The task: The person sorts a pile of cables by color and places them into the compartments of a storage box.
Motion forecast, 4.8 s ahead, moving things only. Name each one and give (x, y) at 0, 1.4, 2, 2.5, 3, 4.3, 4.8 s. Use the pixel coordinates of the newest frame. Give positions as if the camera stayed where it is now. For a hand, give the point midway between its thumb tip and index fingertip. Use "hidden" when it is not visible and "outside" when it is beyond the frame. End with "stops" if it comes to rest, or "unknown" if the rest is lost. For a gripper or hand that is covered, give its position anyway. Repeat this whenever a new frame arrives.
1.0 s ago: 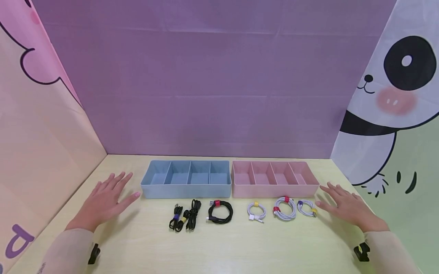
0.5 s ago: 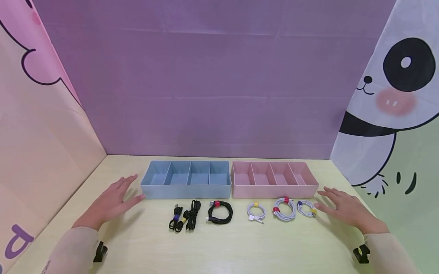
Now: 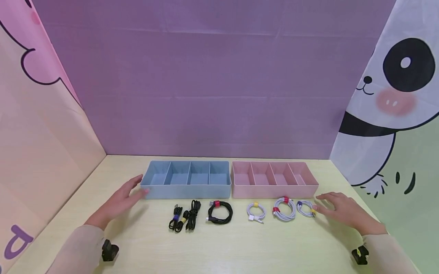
white coiled cable with blue and yellow ties: (306, 209) (306, 209) (308, 211) (308, 210) (307, 207) (299, 189) (295, 182)
right hand: (306, 201) (297, 203) (300, 203) (301, 203) (301, 201) (296, 185) (293, 178)

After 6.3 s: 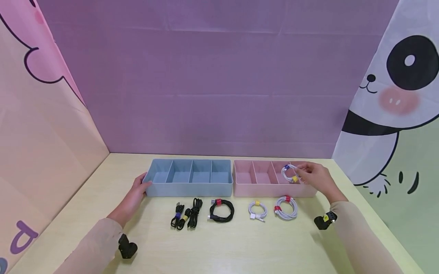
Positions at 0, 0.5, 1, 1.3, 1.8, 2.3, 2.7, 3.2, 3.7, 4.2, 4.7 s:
white coiled cable with blue and yellow ties: (291, 174) (283, 181) stops
right hand: (288, 170) (286, 168) (287, 170) (287, 172) (288, 177) (290, 186) (289, 193) (290, 201) (289, 208) stops

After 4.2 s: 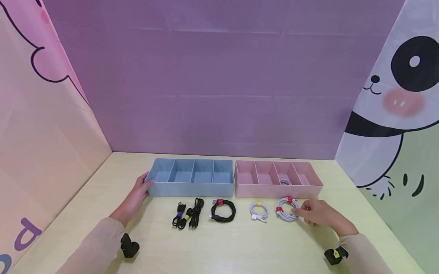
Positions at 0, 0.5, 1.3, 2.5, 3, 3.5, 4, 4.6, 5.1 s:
white coiled cable with two red ties: (288, 209) (291, 213) (291, 212) (291, 200) (290, 193) (283, 183) (279, 178) (276, 175) (272, 172)
right hand: (289, 212) (291, 210) (288, 205) (289, 195) (288, 189) (282, 180) (278, 174) (274, 171) (271, 168)

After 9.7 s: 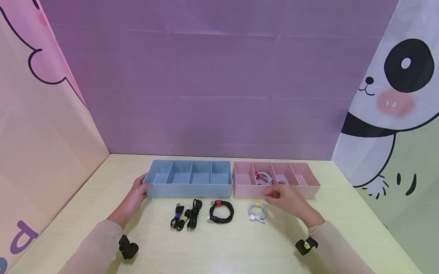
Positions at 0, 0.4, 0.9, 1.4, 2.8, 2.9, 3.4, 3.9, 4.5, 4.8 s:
white coiled cable with one yellow tie: (257, 212) (257, 212) (257, 212) (258, 212) (256, 202) (256, 201) (253, 192) (250, 185) (248, 178) (247, 176)
right hand: (258, 197) (256, 202) (254, 205) (254, 205) (253, 195) (254, 194) (251, 186) (248, 180) (245, 174) (245, 171)

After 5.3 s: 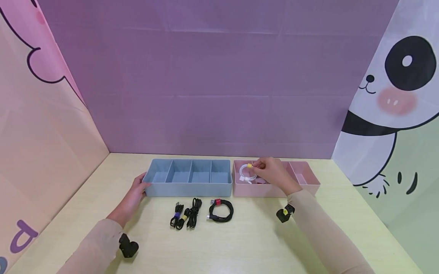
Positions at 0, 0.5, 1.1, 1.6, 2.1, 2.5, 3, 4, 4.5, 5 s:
right hand: (245, 168) (243, 168) (243, 168) (242, 169) (242, 171) (241, 174) (241, 177) (230, 191) (222, 196) (217, 200)

